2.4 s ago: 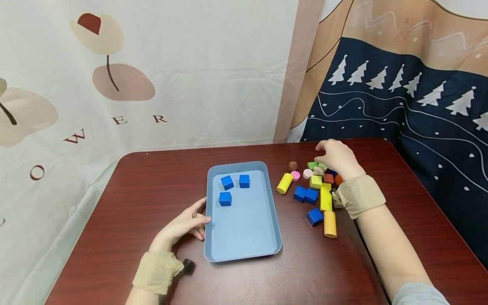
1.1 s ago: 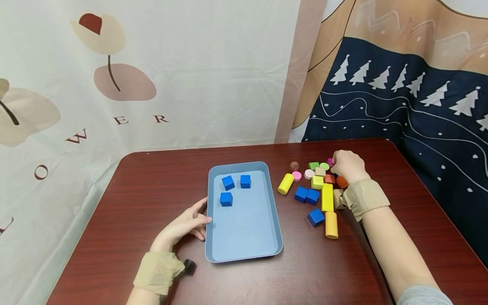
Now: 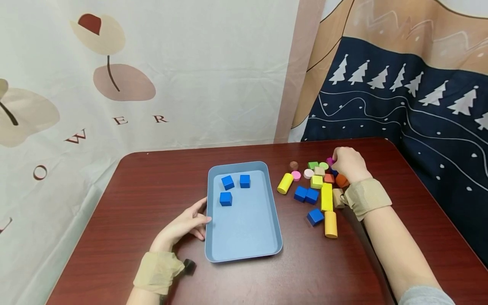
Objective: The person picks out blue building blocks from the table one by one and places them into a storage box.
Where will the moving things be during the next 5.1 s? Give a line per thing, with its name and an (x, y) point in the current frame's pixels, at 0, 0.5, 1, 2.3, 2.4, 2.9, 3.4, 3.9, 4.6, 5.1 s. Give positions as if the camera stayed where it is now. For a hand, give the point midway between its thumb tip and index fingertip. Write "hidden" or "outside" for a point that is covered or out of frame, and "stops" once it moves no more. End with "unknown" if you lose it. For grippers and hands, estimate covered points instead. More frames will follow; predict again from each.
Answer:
blue cube block: (332, 172) (333, 171) (333, 169) (324, 155) (323, 155) (315, 156) (306, 158) (295, 161) (273, 169) (262, 176)
right hand: (329, 164) (328, 162) (327, 160) (316, 153) (315, 153) (308, 155) (298, 157) (284, 159) (261, 168) (250, 175)

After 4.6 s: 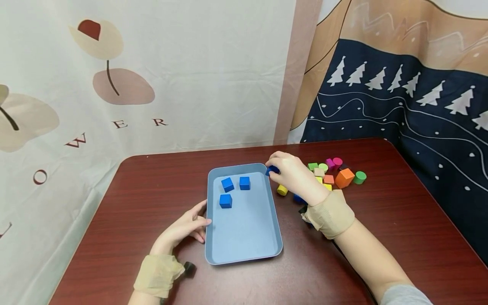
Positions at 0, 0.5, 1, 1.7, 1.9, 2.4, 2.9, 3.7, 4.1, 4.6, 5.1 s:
blue cube block: (272, 171) (261, 178) (252, 182) (242, 191) (240, 193) (238, 195) (239, 198) (240, 198) stops
right hand: (261, 170) (250, 177) (240, 185) (231, 191) (229, 192) (227, 196) (229, 198) (231, 198) (228, 197) (228, 193) (229, 189)

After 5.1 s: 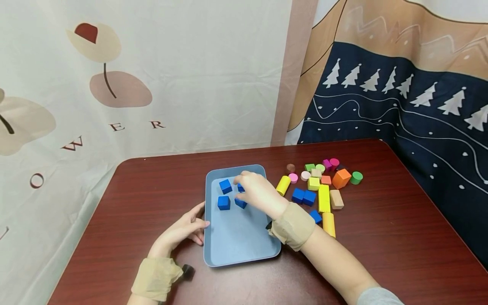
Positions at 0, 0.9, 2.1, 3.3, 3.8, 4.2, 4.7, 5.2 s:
right hand: (227, 191) (251, 181) (281, 184) (287, 194) (287, 195) (287, 194) (287, 193) (286, 190)

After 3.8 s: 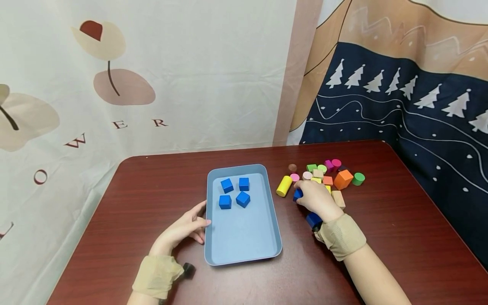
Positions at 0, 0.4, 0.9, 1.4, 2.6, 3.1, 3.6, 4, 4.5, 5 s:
blue cube block: (298, 195) (298, 195) (297, 195) (297, 191) (283, 185) (272, 186) (259, 189) (251, 192) (241, 200) (234, 213)
right hand: (288, 195) (288, 195) (288, 193) (288, 190) (273, 183) (260, 185) (247, 188) (240, 192) (229, 201) (223, 213)

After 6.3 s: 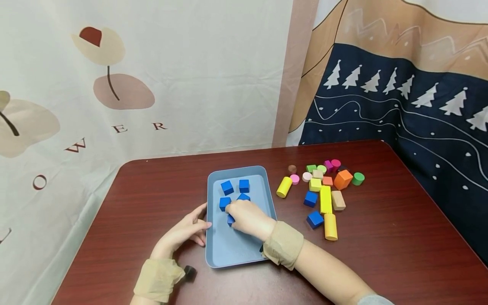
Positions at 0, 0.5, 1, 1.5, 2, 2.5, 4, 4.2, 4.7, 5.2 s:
right hand: (222, 221) (221, 221) (219, 219) (221, 214) (232, 206) (246, 197) (295, 194) (297, 195) (299, 197) (301, 196)

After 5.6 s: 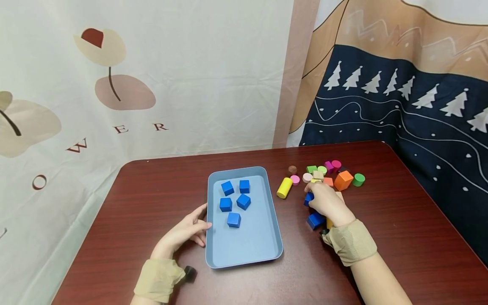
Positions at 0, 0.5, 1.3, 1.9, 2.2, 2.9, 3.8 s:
blue cube block: (310, 199) (309, 200) (302, 194) (288, 193) (281, 193) (258, 200) (248, 207)
right hand: (301, 197) (301, 198) (294, 192) (279, 190) (270, 192) (248, 200) (237, 208)

